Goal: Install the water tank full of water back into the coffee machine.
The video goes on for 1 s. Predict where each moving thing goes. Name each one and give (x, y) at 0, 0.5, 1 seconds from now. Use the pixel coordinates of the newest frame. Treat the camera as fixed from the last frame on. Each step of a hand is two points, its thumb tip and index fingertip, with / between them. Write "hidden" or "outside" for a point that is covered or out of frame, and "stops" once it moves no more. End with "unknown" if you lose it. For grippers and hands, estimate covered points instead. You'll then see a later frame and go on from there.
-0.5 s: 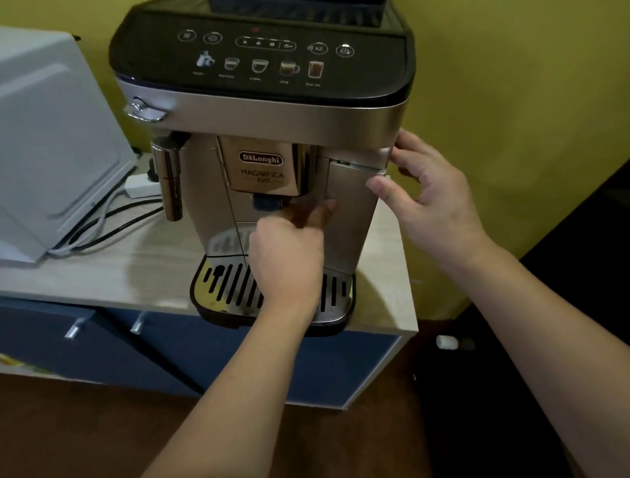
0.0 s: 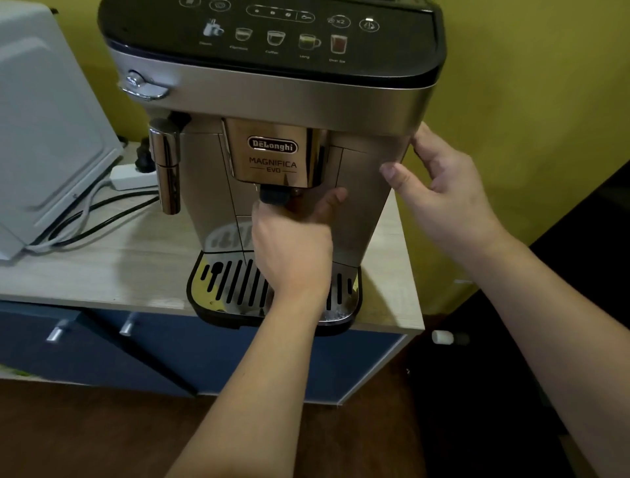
left hand: (346, 182)/(294, 190) (345, 184)/(285, 193) (309, 227)/(275, 221)
right hand: (381, 163)/(393, 120) (382, 164)/(395, 121) (409, 214)/(436, 180)

